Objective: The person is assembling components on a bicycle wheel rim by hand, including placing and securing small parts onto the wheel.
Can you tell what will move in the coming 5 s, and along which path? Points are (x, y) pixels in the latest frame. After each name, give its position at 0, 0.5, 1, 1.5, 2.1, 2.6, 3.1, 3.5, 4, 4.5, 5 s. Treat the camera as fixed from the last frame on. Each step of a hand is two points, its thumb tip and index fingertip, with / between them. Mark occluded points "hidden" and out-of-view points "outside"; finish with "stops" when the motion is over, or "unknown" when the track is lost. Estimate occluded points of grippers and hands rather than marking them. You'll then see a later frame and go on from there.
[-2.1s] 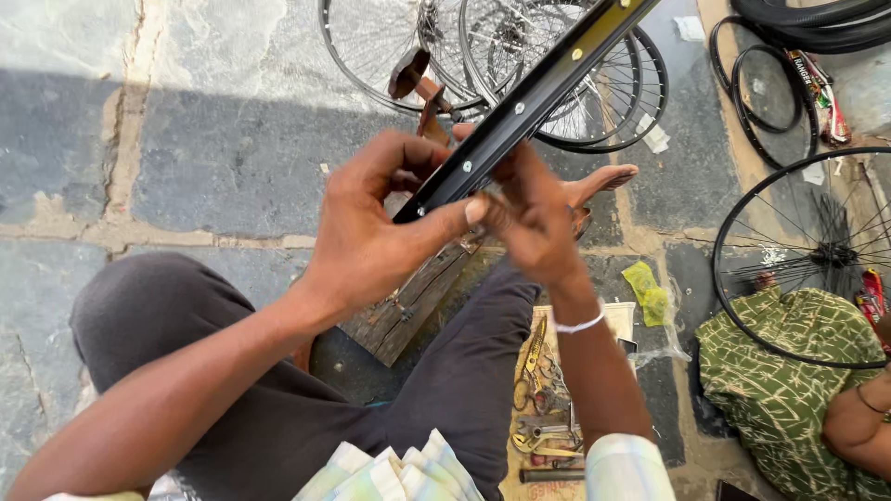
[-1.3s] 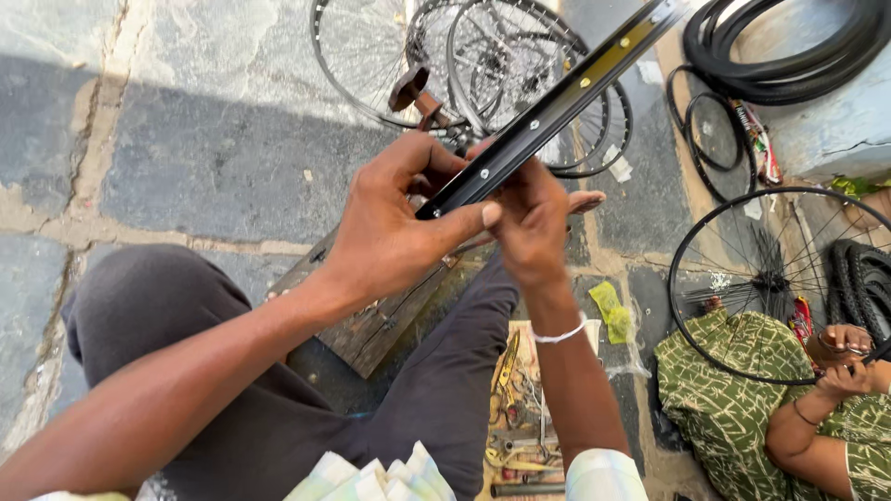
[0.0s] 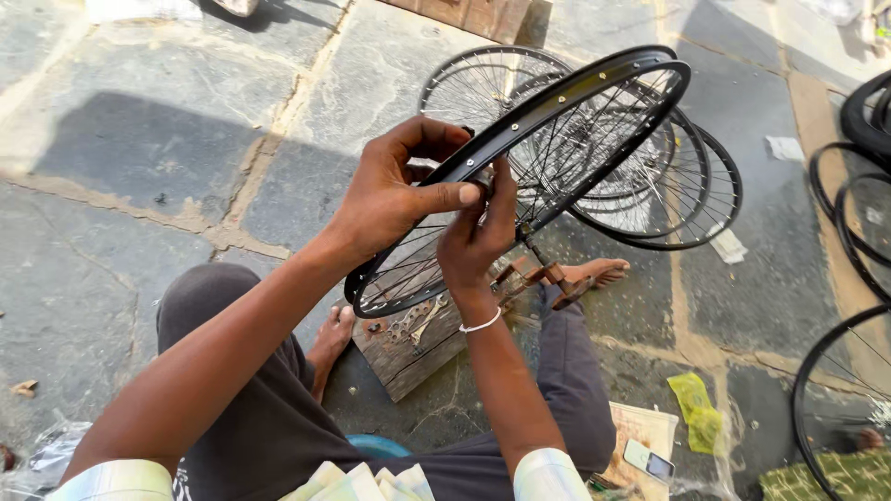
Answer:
black spoked bicycle wheel: (515, 174) (515, 217) (492, 219) (409, 236) (400, 269) (423, 280) (423, 282) (420, 266) (423, 262) (428, 264) (432, 236)
small round metal spoke wrench: (480, 181) (540, 236) (478, 332) hidden hidden hidden hidden (381, 319) (378, 320) (381, 321) (397, 294)
left hand: (471, 190)/(462, 136) (512, 190)/(510, 143) (509, 175)/(504, 180) (322, 257)/(334, 268) (388, 280)/(382, 278) (394, 279)/(375, 281) (391, 282)/(378, 287) (397, 287)/(382, 290) stops
right hand: (475, 183)/(494, 157) (540, 243)/(529, 239) (487, 337)/(474, 339) (406, 375)/(397, 388) (531, 337)/(521, 335) unknown

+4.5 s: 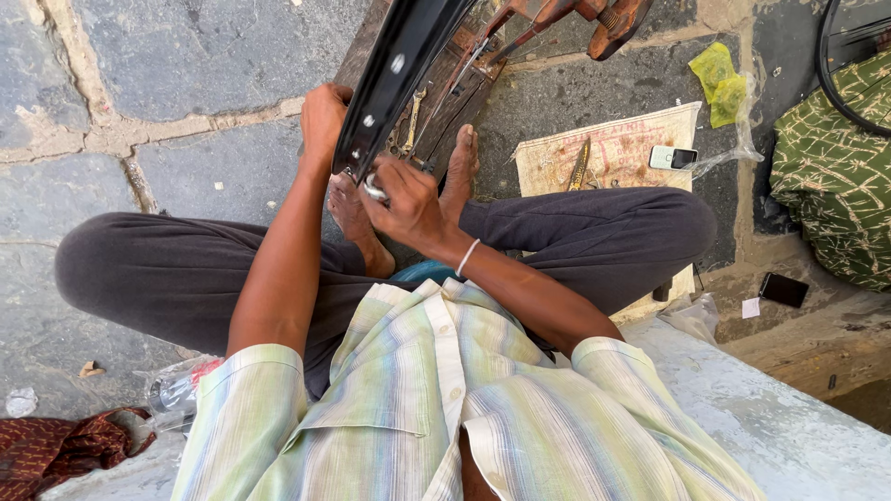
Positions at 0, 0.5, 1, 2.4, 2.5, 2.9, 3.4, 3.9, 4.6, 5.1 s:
black spoked bicycle wheel: (404, 77) (404, 73) (400, 75) (428, 47) (430, 30) outside outside outside outside outside
small round metal spoke wrench: (376, 188) (391, 204) (367, 198) (392, 159) (400, 147) (447, 108) hidden hidden hidden (441, 119)
left hand: (369, 94)/(348, 107) (368, 104)/(352, 117) (370, 96)/(347, 116) (278, 123)/(280, 69) (336, 236)/(266, 118) (389, 217)/(283, 66) (409, 246)/(370, 144) (397, 245)/(348, 119) (402, 234)/(361, 130) (393, 247)/(342, 113)
right hand: (359, 185)/(375, 178) (344, 191)/(391, 208) (350, 194)/(370, 193) (385, 179)/(392, 135) (378, 169)/(392, 121) (392, 117)/(406, 67) (405, 205)/(330, 121) (404, 128)/(427, 78) (410, 161)/(379, 84) (405, 124)/(415, 80)

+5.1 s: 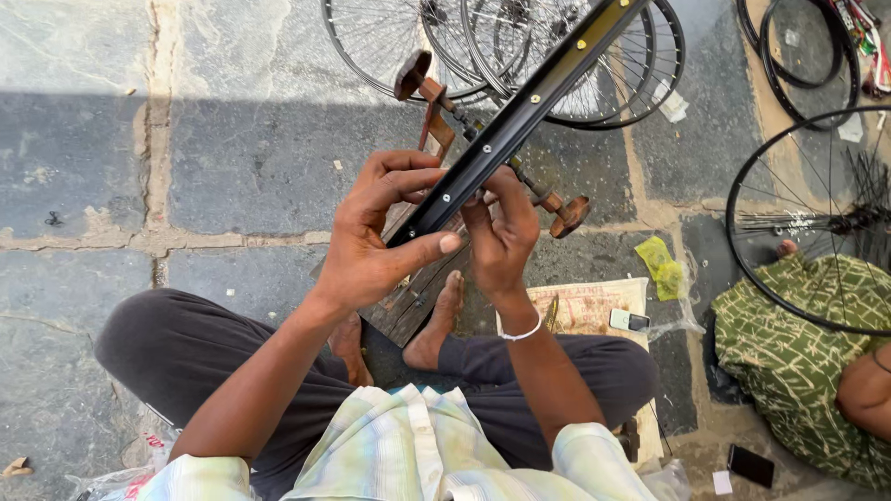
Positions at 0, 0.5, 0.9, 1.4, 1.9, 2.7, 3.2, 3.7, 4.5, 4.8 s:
small round metal spoke wrench: (482, 196) (476, 189) (482, 191) (491, 194) (501, 197) (510, 152) (495, 169) hidden hidden (495, 182)
left hand: (457, 247)/(446, 173) (455, 225)/(438, 155) (452, 233)/(437, 188) (455, 245)/(455, 182) (473, 226)/(449, 167) (468, 215)/(456, 133) (468, 217)/(459, 159) (462, 227)/(466, 153) (466, 223)/(445, 151) (467, 224)/(449, 150)
right hand: (462, 196)/(469, 176) (464, 197)/(478, 173) (451, 220)/(442, 178) (431, 235)/(463, 204) (453, 200)/(442, 158) (491, 178)/(511, 154) (477, 193)/(462, 148) (441, 211)/(475, 182) (449, 182)/(491, 160) (492, 186)/(486, 156)

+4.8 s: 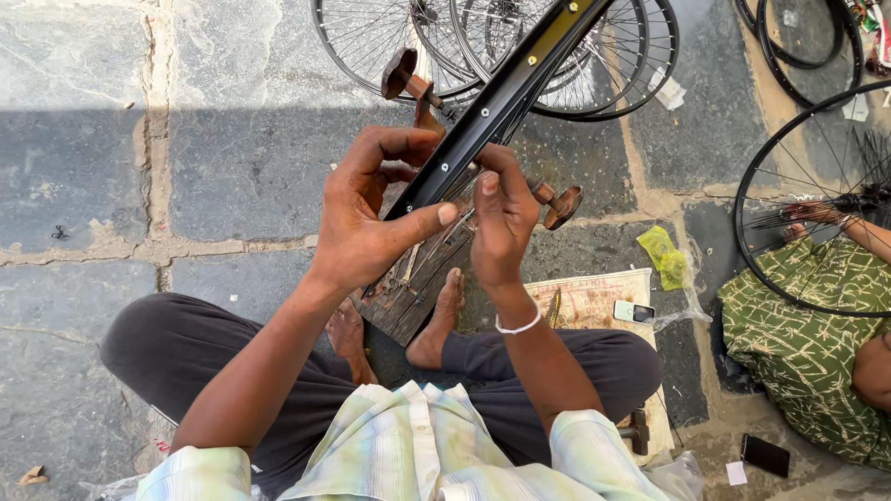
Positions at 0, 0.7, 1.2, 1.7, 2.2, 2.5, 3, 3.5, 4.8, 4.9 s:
left hand: (451, 213)/(432, 140) (452, 223)/(442, 163) (455, 214)/(438, 136) (456, 221)/(448, 159) (456, 217)/(444, 139) (457, 214)/(440, 136) (457, 222)/(447, 160) (455, 214)/(441, 135) (466, 216)/(449, 132) (464, 212)/(450, 133)
right hand: (477, 176)/(471, 148) (452, 199)/(430, 160) (467, 177)/(481, 151) (444, 201)/(425, 135) (445, 172)/(466, 155) (470, 201)/(471, 146) (458, 194)/(446, 146) (445, 171)/(467, 152) (472, 171)/(481, 151) (473, 179)/(478, 147)

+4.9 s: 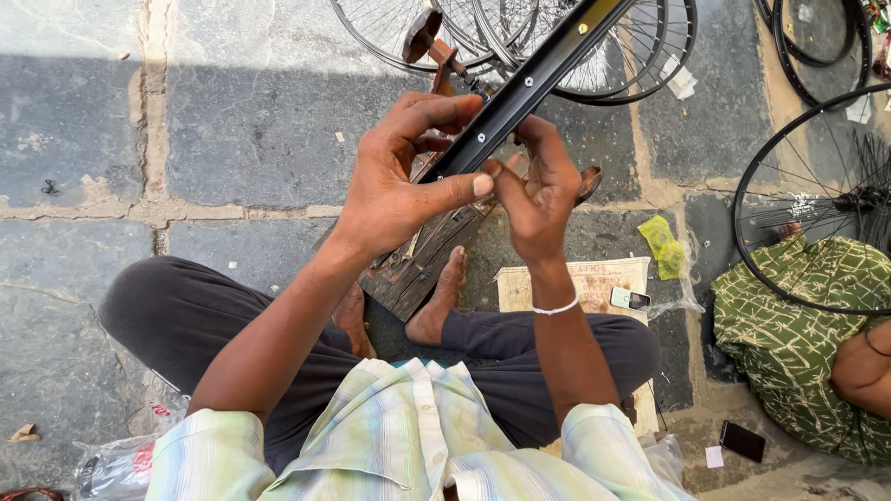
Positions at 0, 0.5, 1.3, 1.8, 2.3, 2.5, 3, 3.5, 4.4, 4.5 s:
black spoked bicycle wheel: (521, 95) (521, 93) (507, 101) (508, 120) (450, 158) (437, 157) (433, 163) (456, 159) (453, 152) (455, 151)
small round metal spoke wrench: hidden hidden hidden (612, 129) hidden hidden hidden (423, 256) (424, 251) (427, 244)
left hand: (487, 187)/(476, 100) (481, 194)/(471, 128) (486, 182)/(466, 96) (435, 180)/(444, 130) (357, 159)/(365, 172) (384, 166)/(376, 175) (394, 202)/(365, 201) (380, 198)/(370, 203) stops
right hand: (494, 152)/(502, 117) (466, 177)/(468, 124) (467, 132)/(501, 109) (599, 155)/(599, 139) outside/(841, 461) outside/(845, 451) (812, 447)/(780, 409) (418, 261)/(425, 260) (395, 242)/(420, 257) (400, 233)/(426, 249)

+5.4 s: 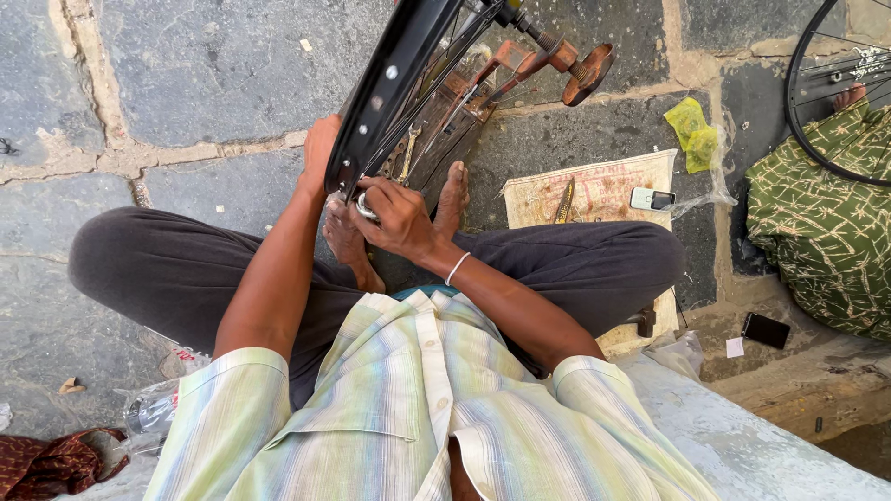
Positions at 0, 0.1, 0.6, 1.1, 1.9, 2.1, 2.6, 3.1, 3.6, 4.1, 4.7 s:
black spoked bicycle wheel: (404, 86) (401, 85) (423, 64) (414, 87) (452, 48) (452, 38) (436, 48) (429, 28) (433, 36) (439, 35) (448, 35)
small round metal spoke wrench: (369, 206) (367, 214) (403, 198) (413, 183) (438, 143) (447, 128) hidden hidden hidden hidden hidden
left hand: (358, 130)/(340, 138) (358, 129)/(340, 138) (358, 105)/(348, 100) (373, 243)/(282, 119) (417, 214)/(384, 118) (423, 205)/(390, 100) (397, 225)/(332, 80) (400, 174)/(352, 83) (400, 174)/(355, 72) (418, 183)/(382, 61) (404, 185)/(353, 76)
right hand: (349, 206)/(367, 202) (347, 215)/(371, 214) (397, 215)/(410, 199) (382, 183)/(376, 136) (417, 151)/(372, 81) (386, 108)/(386, 67) (411, 138)/(416, 110) (417, 146)/(407, 66) (381, 123)/(417, 89) (415, 130)/(428, 61) (386, 127)/(435, 87)

